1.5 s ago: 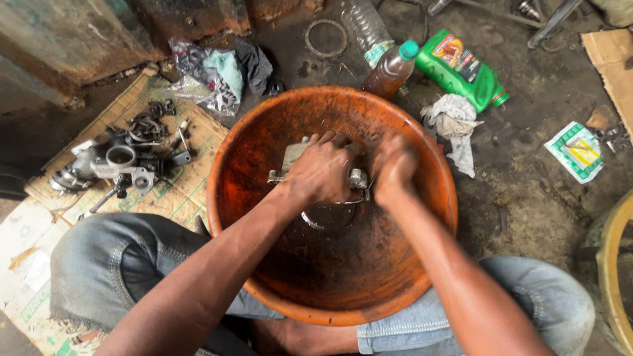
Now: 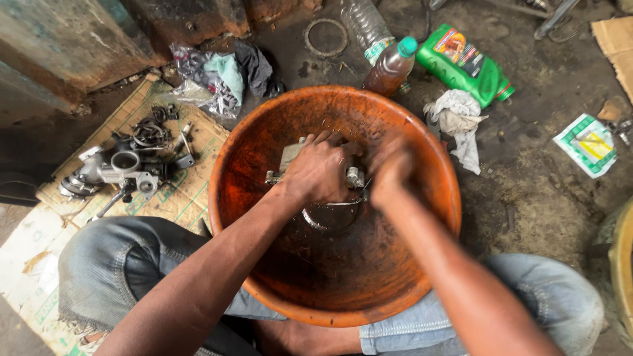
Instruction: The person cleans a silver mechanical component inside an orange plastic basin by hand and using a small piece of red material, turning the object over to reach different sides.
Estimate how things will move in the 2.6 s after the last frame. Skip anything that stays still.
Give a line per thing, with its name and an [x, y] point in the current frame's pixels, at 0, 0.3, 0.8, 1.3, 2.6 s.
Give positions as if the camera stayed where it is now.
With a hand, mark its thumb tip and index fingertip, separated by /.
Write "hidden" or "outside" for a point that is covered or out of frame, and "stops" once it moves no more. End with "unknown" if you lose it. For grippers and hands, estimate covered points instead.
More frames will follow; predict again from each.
left hand: [350, 195]/[359, 151] [349, 192]/[361, 154] [343, 193]/[359, 158] [340, 191]/[355, 156] [340, 183]/[351, 156]
right hand: [395, 137]/[389, 147] [391, 142]/[388, 153] [379, 140]/[375, 147] [379, 143]/[373, 143] [382, 143]/[374, 137]

